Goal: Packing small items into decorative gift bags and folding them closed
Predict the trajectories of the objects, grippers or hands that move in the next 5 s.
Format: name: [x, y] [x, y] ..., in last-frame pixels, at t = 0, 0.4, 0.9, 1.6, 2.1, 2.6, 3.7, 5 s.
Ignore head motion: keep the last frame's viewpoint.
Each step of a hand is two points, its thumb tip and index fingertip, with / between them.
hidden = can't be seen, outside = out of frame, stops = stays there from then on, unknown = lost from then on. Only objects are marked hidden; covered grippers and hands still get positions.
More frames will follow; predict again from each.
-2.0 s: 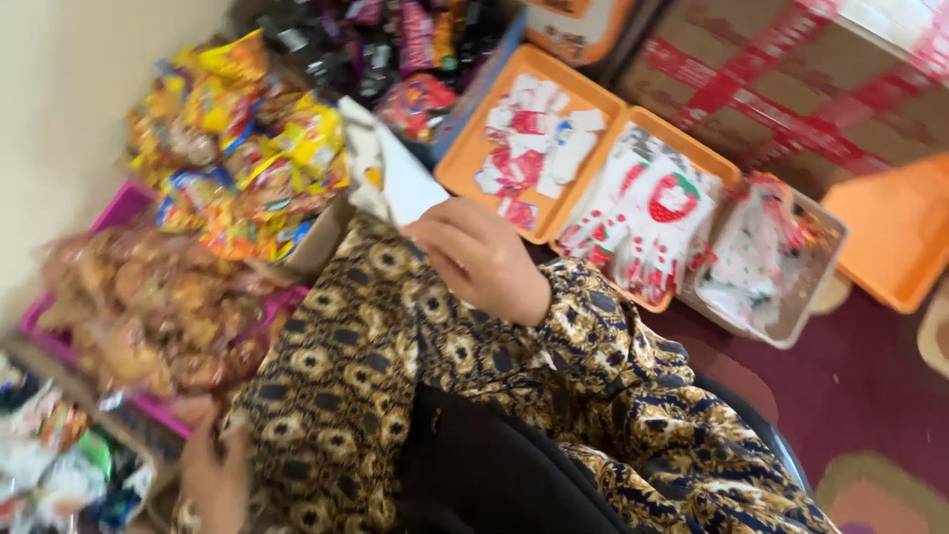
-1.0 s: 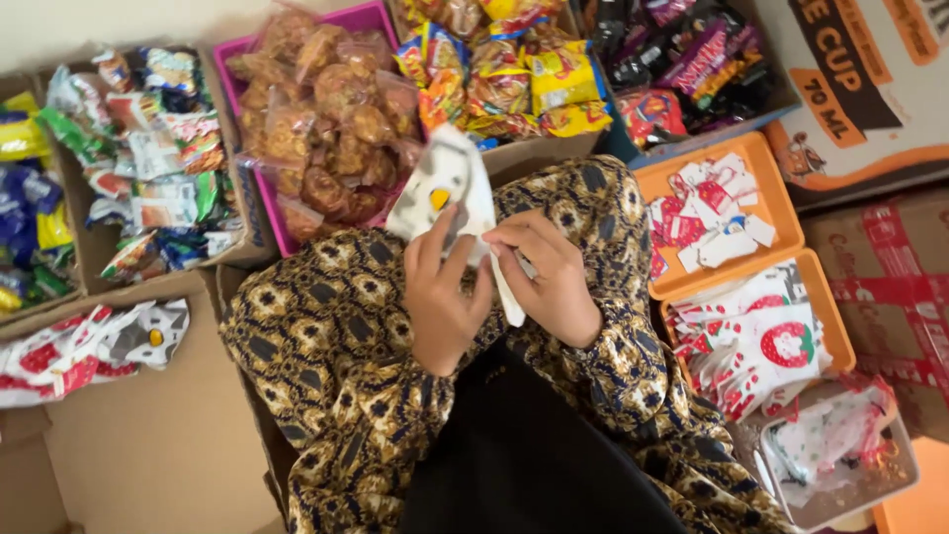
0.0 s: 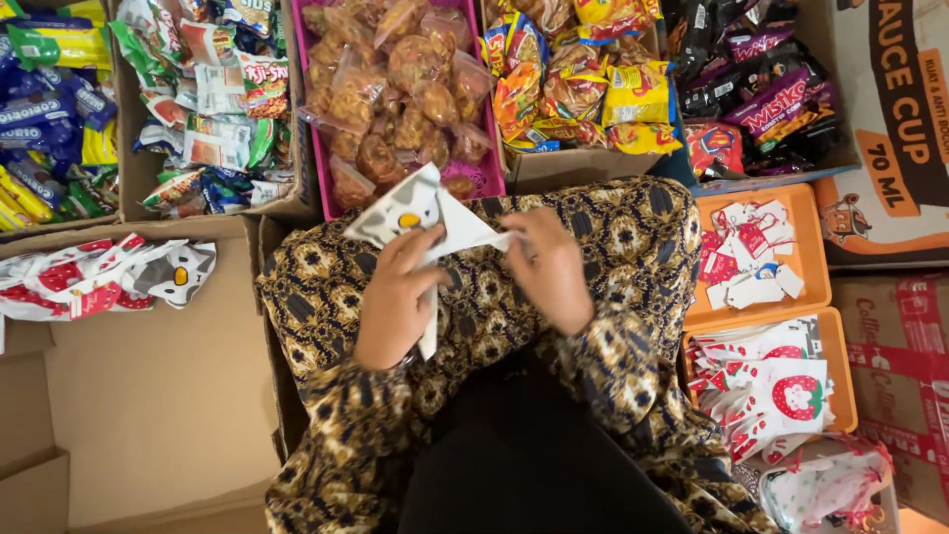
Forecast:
white penguin gift bag: [420, 225] [376, 217] [319, 195] [356, 179] [421, 171] [448, 180] [460, 230] [424, 190]
clear packet of fried snacks: [457, 187] [457, 187] [437, 188] [472, 214] [464, 235] hidden hidden [410, 196]
left hand: [425, 274]/[442, 274] [364, 271]/[381, 233] [333, 247]/[313, 198] [386, 219]/[323, 146] [426, 243]/[423, 169] [458, 254]/[449, 179] [446, 256]/[440, 177] [267, 177]/[254, 168]
right hand: [511, 240]/[500, 223] [469, 171]/[467, 159] [447, 195]/[451, 192] [508, 176]/[459, 196] [467, 251]/[464, 207] [478, 225]/[481, 186] [457, 219]/[469, 173] [466, 124]/[471, 155]

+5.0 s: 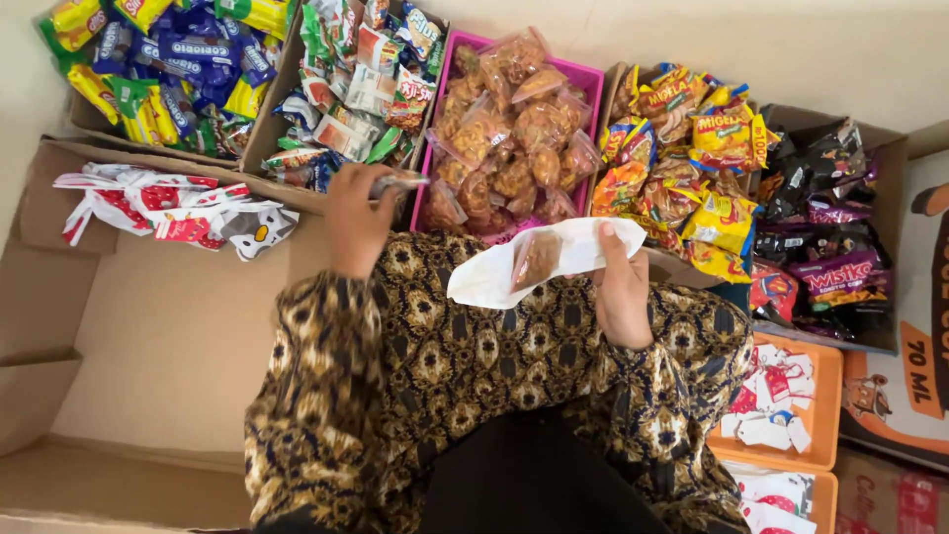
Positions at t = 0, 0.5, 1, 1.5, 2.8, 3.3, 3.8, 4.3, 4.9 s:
white penguin gift bag: [546, 258] [537, 263] [476, 280] [430, 266] [494, 271] [549, 331] [616, 362] [685, 402] [796, 485]
clear packet of fried snacks: [534, 260] [495, 265] [457, 270] [421, 275] hidden hidden hidden [659, 398] [688, 412]
small white, green and red snack packet: [394, 184] [493, 282] [448, 291] [445, 265] hidden hidden hidden [676, 406] [700, 420]
yellow and green wafer packet: hidden hidden hidden hidden [486, 295] [567, 347] [647, 379] [702, 411] [816, 504]
left hand: [397, 190]/[391, 178] [486, 315]/[502, 318] [453, 322]/[463, 316] [245, 176]/[246, 161] [470, 328]/[458, 299] [567, 357]/[558, 329] [643, 409]/[648, 396] [658, 444]/[625, 330] [744, 474]/[786, 431]
right hand: [609, 219]/[599, 244] [570, 237]/[546, 250] [494, 259]/[481, 275] [491, 208]/[487, 204] [571, 241]/[559, 237] [625, 310]/[601, 309] [707, 359]/[676, 353] [778, 413]/[772, 408] [806, 533]/[897, 531]

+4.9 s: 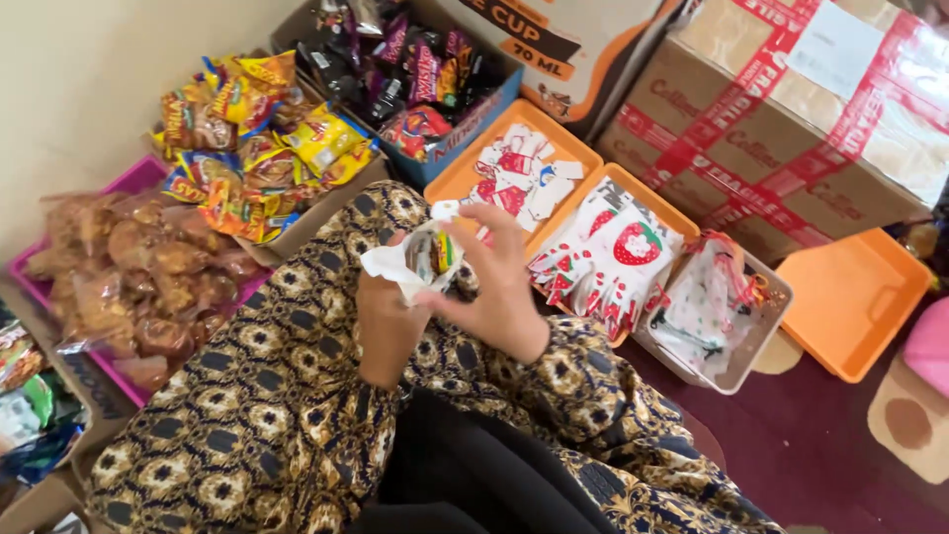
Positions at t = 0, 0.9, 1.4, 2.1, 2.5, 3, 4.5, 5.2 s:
white penguin gift bag: [418, 260] [437, 251] [428, 256] stops
clear packet of fried snacks: [351, 298] [410, 267] hidden hidden hidden hidden hidden hidden
small white, green and red snack packet: [365, 292] [422, 267] hidden hidden hidden hidden hidden hidden
yellow and green wafer packet: [443, 252] [444, 255] [430, 253] stops
small white paper tag: hidden [548, 198] [548, 198] [546, 191] [544, 199] [542, 195] [584, 189] [486, 247]
left hand: [437, 280]/[398, 233] [438, 289]/[411, 252] [424, 276]/[408, 250] [425, 278]/[411, 252] [419, 285]/[408, 261] [419, 285]/[407, 262] [426, 285]/[408, 261] [424, 282]/[401, 265]
right hand: [416, 289]/[443, 220] [511, 211]/[500, 189] [537, 223]/[538, 218] [537, 222]/[537, 222] [535, 220]/[536, 216] [533, 215]/[530, 214] [537, 209]/[538, 182] [529, 224]/[526, 186]

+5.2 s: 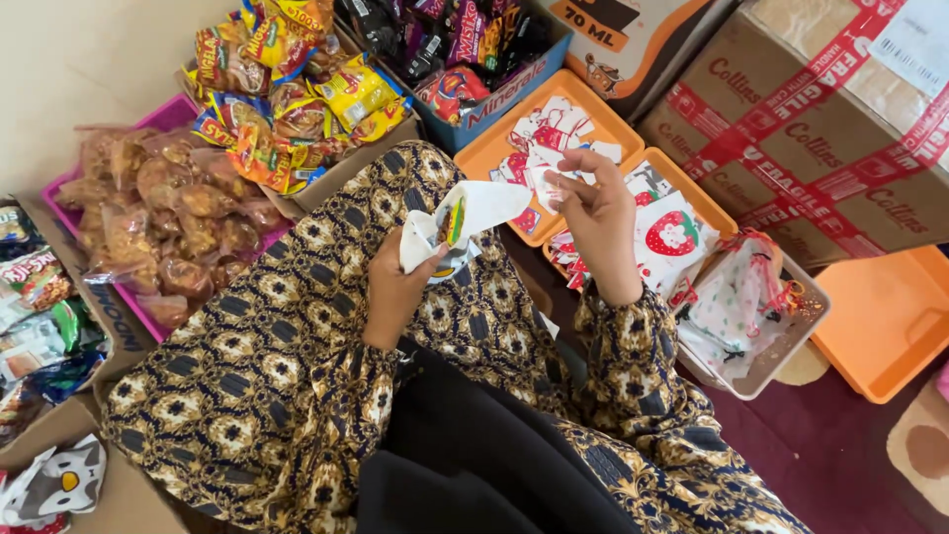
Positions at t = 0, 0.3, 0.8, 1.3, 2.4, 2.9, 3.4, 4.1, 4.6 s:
white penguin gift bag: [452, 225] [462, 229] [470, 237] [465, 243] [463, 246] [457, 248] [459, 248] [449, 267] [435, 263]
yellow and green wafer packet: [455, 223] [462, 226] [476, 232] hidden hidden hidden hidden [463, 262] [450, 258]
small white paper tag: [560, 184] [548, 180] [520, 182] [496, 213] [489, 219] [483, 228] [482, 222] [488, 220] [475, 206]
left hand: [450, 246]/[428, 228] [455, 250]/[433, 229] [473, 265]/[448, 219] [488, 232]/[484, 216] [482, 228]/[485, 217] [480, 229]/[487, 217] [469, 239]/[477, 225] [473, 290]/[451, 231] [424, 252]/[435, 270]
right hand: [566, 197]/[568, 156] [538, 184]/[548, 155] [515, 197]/[532, 139] [509, 211]/[518, 152] [513, 220]/[513, 155] [497, 216]/[499, 148] [491, 215]/[510, 144] [503, 207]/[506, 150] [471, 224]/[481, 173]

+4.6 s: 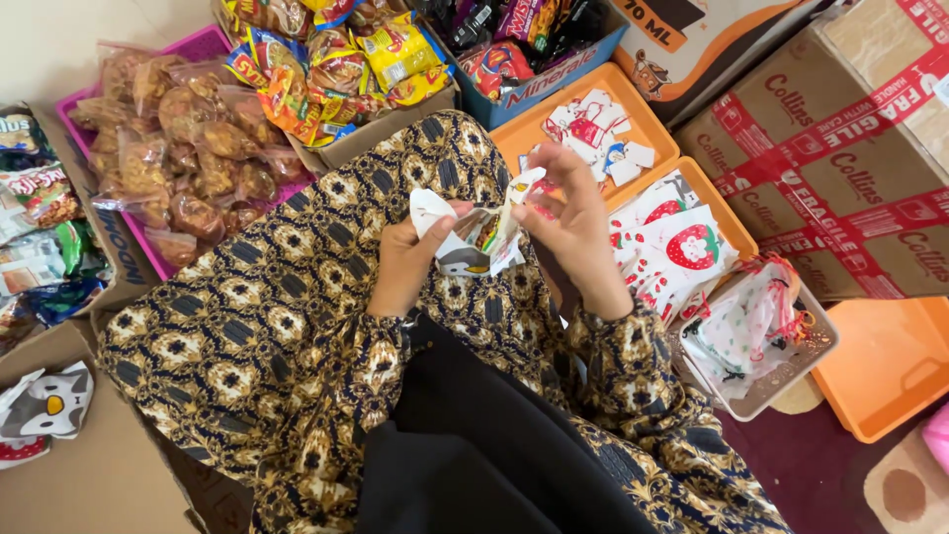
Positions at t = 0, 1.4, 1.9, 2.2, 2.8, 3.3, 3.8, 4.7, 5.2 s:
white penguin gift bag: [472, 237] [495, 264] [487, 259] [474, 250] [465, 206] [487, 200] [312, 225] [91, 387] [68, 382]
yellow and green wafer packet: [488, 234] [512, 273] hidden hidden hidden hidden hidden hidden hidden
left hand: [462, 224]/[469, 244] [506, 258]/[502, 269] [485, 229]/[497, 216] [469, 214]/[483, 193] [397, 178]/[412, 171] [384, 164]/[372, 149] [319, 235]/[259, 205] [107, 397]/[77, 403] [62, 370]/[15, 395]
right hand: [516, 202]/[536, 151] [498, 226]/[482, 202] [507, 231]/[491, 229] [505, 224]/[479, 219] [563, 192]/[549, 188] [536, 176]/[515, 169] [413, 174]/[401, 156] [426, 151]/[425, 143] [422, 150]/[421, 145]

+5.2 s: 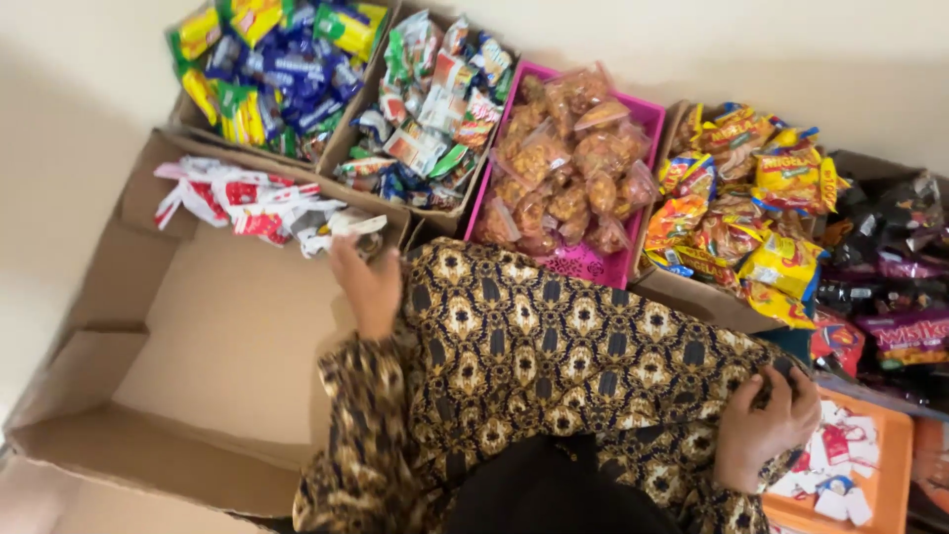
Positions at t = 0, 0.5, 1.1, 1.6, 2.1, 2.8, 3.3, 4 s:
white strawberry gift bag: outside outside outside outside outside [754, 411] [704, 326] [620, 314]
left hand: [391, 247]/[351, 230] [487, 299]/[492, 285] [479, 279]/[481, 269] [472, 272]/[467, 259] [555, 334]/[542, 307] [718, 375]/[728, 367] [666, 340]/[670, 339] [591, 321]/[595, 314]
right hand: [767, 372]/[768, 367] [829, 456]/[841, 451] outside outside outside [694, 401]/[711, 393] [668, 345]/[669, 349] [616, 332]/[636, 312]

